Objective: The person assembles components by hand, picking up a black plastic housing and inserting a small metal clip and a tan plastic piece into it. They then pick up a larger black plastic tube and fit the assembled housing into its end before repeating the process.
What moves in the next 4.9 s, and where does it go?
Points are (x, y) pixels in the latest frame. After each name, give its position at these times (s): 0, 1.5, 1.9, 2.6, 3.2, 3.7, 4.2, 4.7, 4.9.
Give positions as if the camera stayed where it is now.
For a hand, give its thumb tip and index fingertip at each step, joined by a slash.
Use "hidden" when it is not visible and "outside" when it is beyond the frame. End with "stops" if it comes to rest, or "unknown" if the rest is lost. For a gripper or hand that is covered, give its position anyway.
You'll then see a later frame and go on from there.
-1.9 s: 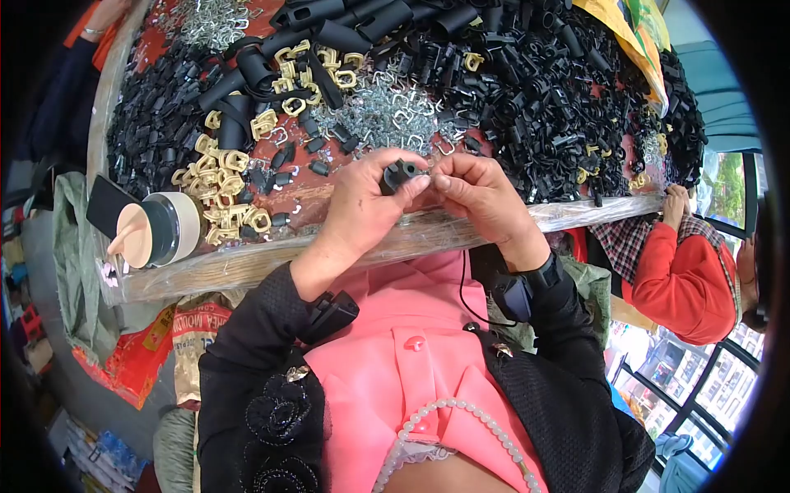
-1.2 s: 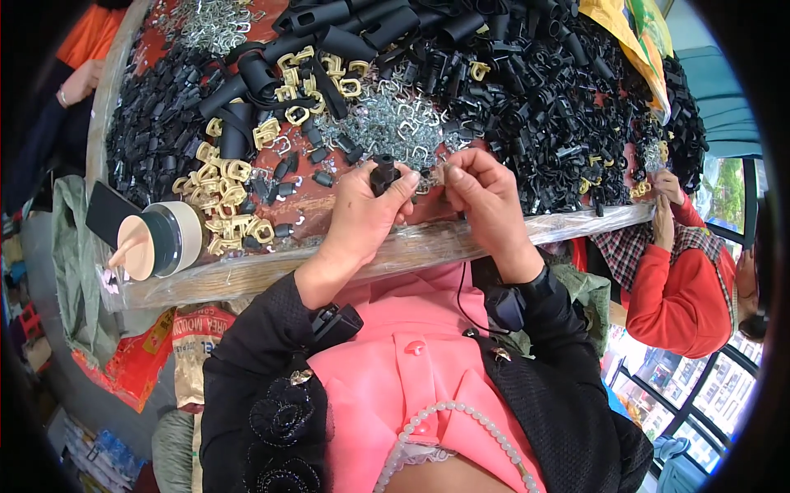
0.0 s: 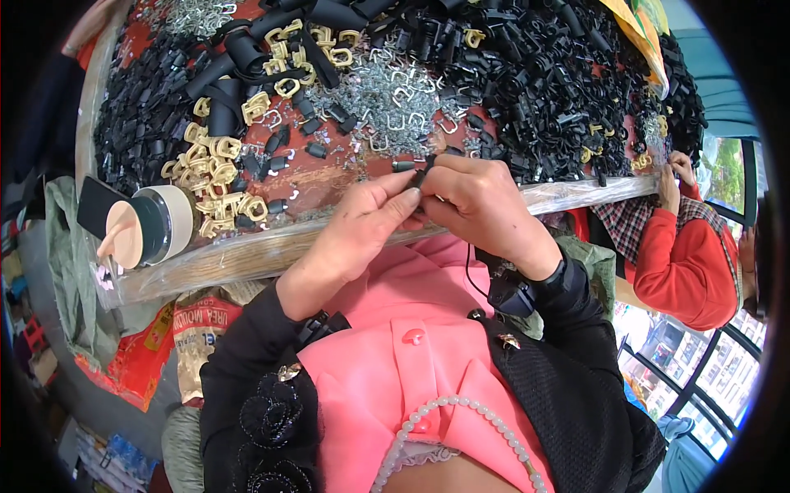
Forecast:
black plastic housing: (418, 182) (311, 155) (351, 151) (384, 154) (374, 156) (395, 164) (405, 173) (413, 172) (414, 169)
tan plastic piece: hidden (461, 129) (475, 133) (497, 140) (497, 140) (497, 140) (497, 140) (482, 143) (474, 145)
left hand: (419, 189)/(435, 178) (294, 166)/(316, 149) (332, 162)/(351, 149) (365, 164)/(383, 149) (358, 169)/(378, 151) (373, 178)/(392, 167) (388, 191)/(406, 178) (399, 186)/(410, 170) (399, 185)/(410, 168)
right hand: (435, 198)/(437, 193) (472, 138)/(470, 115) (461, 137)/(461, 125) (414, 176)/(415, 160) (418, 160)/(423, 171) (416, 175)/(423, 168) (424, 196)/(424, 185) (487, 137)/(491, 122) (472, 141)/(466, 135)

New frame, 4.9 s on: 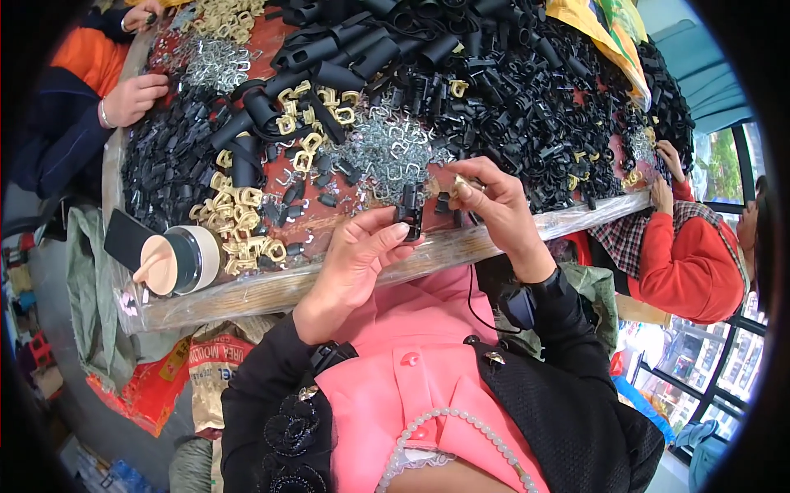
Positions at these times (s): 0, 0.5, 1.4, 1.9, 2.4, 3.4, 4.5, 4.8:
black plastic housing: (411, 213) (411, 215) (405, 216) (399, 220) (399, 216) (404, 209) (361, 176) (374, 209)
tan plastic piece: (462, 187) (422, 225) (406, 218) (398, 227) (400, 224) hidden (343, 187) (374, 210)
large black plastic tube: hidden hidden hidden hidden hidden hidden (417, 161) (422, 202)
left hand: (398, 228)/(408, 213) (399, 228)/(407, 212) (392, 227)/(404, 218) (387, 226)/(403, 225) (386, 224)/(400, 217) (400, 213)/(420, 204) (339, 186)/(348, 166) (375, 210)/(376, 191)
right hand: (459, 184)/(455, 179) (437, 211)/(438, 213) (412, 209)/(416, 214) (455, 163)/(459, 156) (474, 130)/(476, 124) (411, 210)/(415, 198) (415, 177)/(409, 130) (419, 228)/(411, 175)

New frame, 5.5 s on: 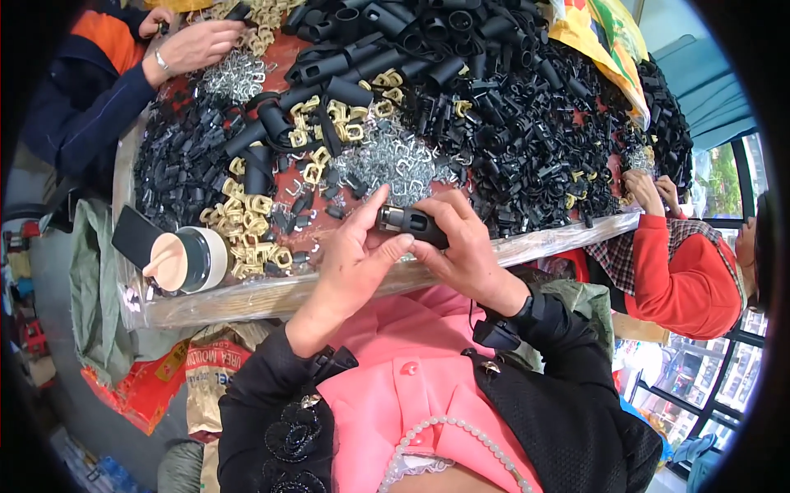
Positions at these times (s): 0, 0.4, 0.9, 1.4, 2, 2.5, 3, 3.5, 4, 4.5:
black plastic housing: (390, 218) (394, 226) (398, 214) (409, 221) hidden hidden hidden hidden hidden hidden
large black plastic tube: (417, 226) (420, 241) (421, 240) (429, 245) (436, 256) (438, 305) (438, 254) (462, 249) (441, 268) (439, 260)
left hand: (403, 233)/(391, 196) (404, 243)/(382, 183) (403, 236)/(401, 197) (411, 236)/(409, 203) (414, 243)/(414, 217) (422, 199)/(441, 186) (425, 197)/(436, 186) (467, 266)/(467, 248) (448, 288)/(448, 262) (448, 281)/(442, 254)
right hand: (412, 248)/(418, 206) (421, 280)/(408, 201) (459, 253)/(393, 195) (467, 245)/(406, 199) (458, 242)/(419, 223) (461, 292)/(413, 260) (456, 262)/(428, 220) (437, 299)/(458, 198) (420, 307)/(431, 217) (419, 301)/(424, 215)

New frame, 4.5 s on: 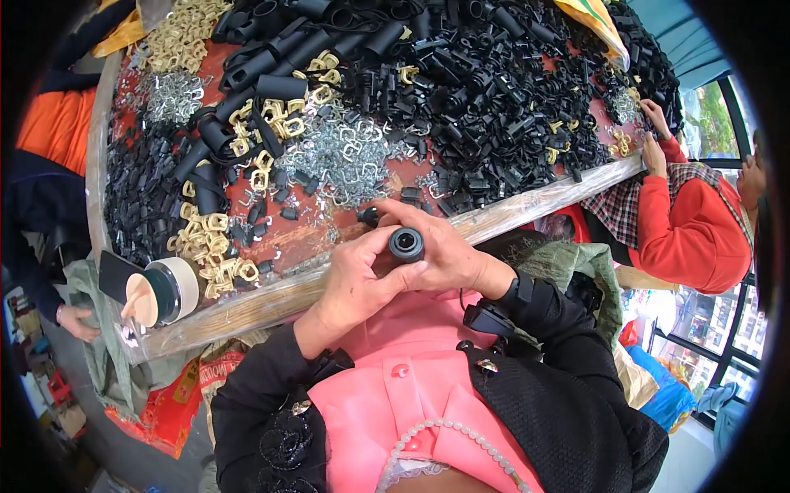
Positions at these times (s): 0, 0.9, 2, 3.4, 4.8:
large black plastic tube: (406, 245) (421, 276) hidden hidden hidden
left hand: (419, 267)/(409, 238) (413, 296)/(417, 263) (414, 264)/(423, 234) (373, 96)/(359, 72) (279, 238)/(296, 228)
right hand: (390, 293)/(382, 199) (411, 305)/(380, 229) (574, 338)/(575, 309) (488, 108)/(490, 90) (368, 196)/(370, 193)

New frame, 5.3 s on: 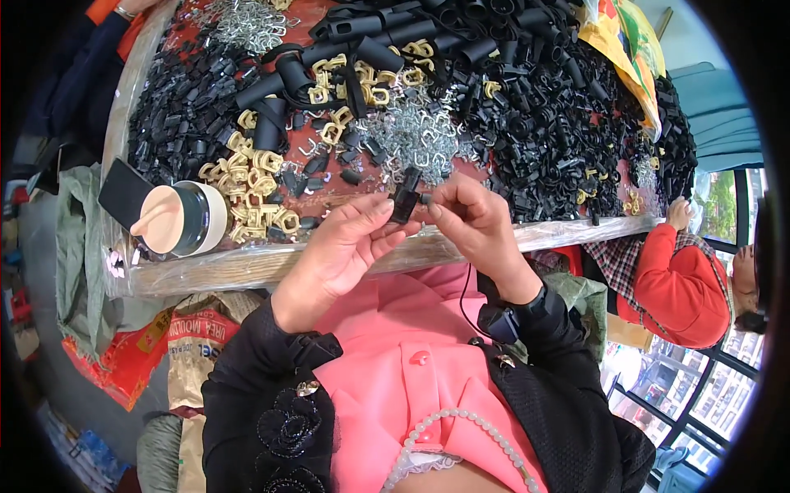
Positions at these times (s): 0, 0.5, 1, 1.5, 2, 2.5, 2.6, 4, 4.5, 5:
black plastic housing: (406, 197) (421, 217) (413, 219) (397, 219) (403, 217) (399, 208) (398, 205) (403, 206) (395, 199) (390, 182)
left hand: (382, 204)/(399, 197) (397, 222)/(410, 215) (397, 230)/(410, 224) (384, 228)/(397, 225) (385, 225)/(398, 221) (379, 213)/(397, 204) (378, 213)/(395, 203) (378, 214)/(394, 205) (381, 210)/(398, 202) (374, 193)/(391, 185)
right hand: (431, 211)/(435, 207) (428, 229)/(429, 224) (418, 234)/(423, 229) (405, 232)/(409, 227) (406, 229)/(409, 225) (442, 212)/(438, 198) (438, 221)/(432, 203) (417, 256)/(405, 220) (437, 136)/(433, 125) (437, 143)/(438, 141)

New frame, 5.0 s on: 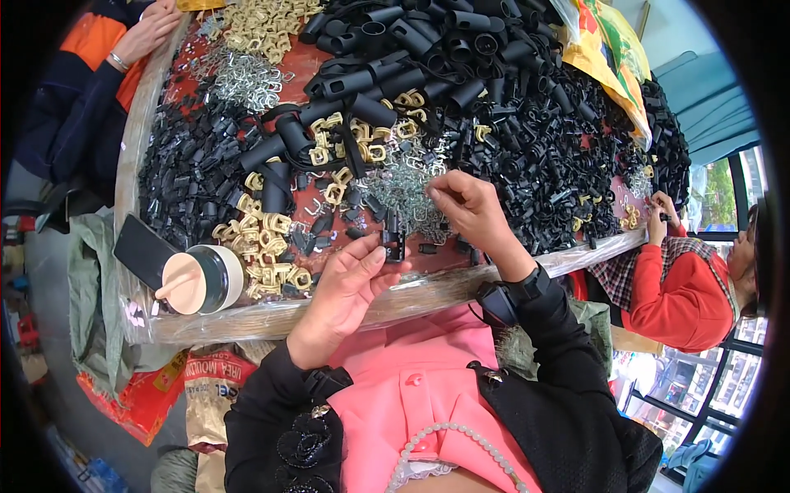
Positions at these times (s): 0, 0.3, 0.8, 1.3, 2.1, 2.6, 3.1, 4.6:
black plastic housing: (393, 238) (397, 214) (398, 205) (399, 218) (406, 226) (415, 238) (418, 251) (381, 239)
small metal clip: hidden (419, 215) (426, 200) (420, 223) (437, 232) (423, 248) hidden hidden
left hand: (379, 250)/(394, 239) (384, 226)/(397, 212) (383, 219)/(394, 206) (385, 231)/(401, 215) (391, 239)/(409, 229) (397, 249)/(411, 241) (407, 261)/(419, 253) (374, 257)/(381, 233)
right hand: (435, 194)/(435, 191) (424, 218)/(427, 220) (431, 201)/(434, 202) (426, 221)/(427, 226) (434, 231)/(439, 230) (430, 248)/(440, 246) (429, 266)/(436, 251) (416, 232)/(408, 236)

